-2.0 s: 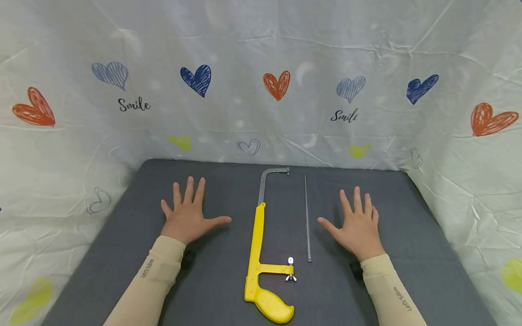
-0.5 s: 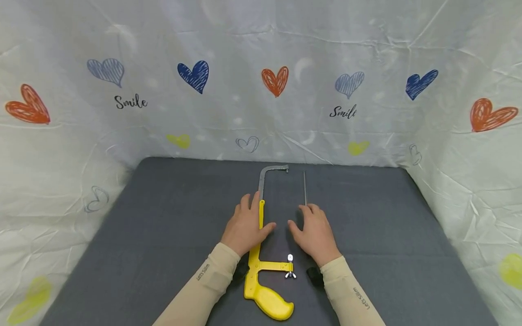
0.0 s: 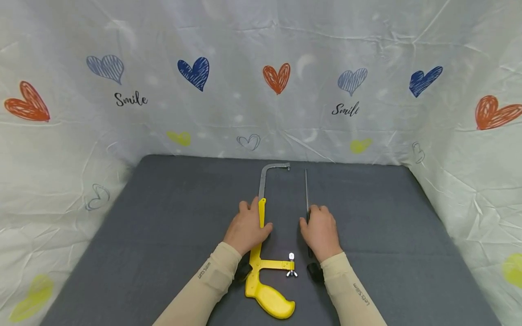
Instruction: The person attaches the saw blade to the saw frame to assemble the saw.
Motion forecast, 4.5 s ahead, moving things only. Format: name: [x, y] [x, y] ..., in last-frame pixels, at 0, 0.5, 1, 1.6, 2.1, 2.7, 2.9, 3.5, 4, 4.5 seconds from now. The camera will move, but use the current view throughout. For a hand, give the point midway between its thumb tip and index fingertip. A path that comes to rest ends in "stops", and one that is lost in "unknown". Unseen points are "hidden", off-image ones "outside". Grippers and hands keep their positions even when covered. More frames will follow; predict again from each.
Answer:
thin metal saw blade: [308, 206] [309, 208] [309, 210] [309, 211] [305, 211] [296, 210] stops
left hand: [248, 209] [244, 213] stops
right hand: [290, 212] [295, 221] [294, 224] [293, 217] [290, 218] [281, 217] stops

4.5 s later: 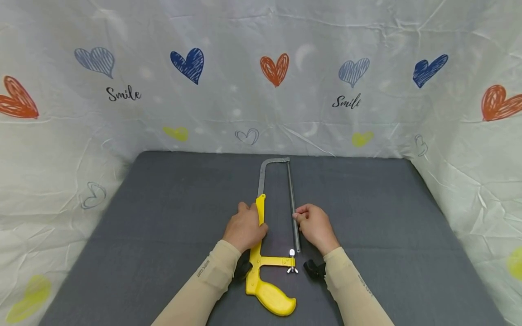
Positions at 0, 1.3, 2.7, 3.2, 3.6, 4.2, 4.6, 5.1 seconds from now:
left hand: [244, 213] [245, 212] [245, 212] [244, 225] [247, 240] stops
right hand: [278, 212] [276, 213] [275, 216] [276, 224] [280, 248] [276, 268] stops

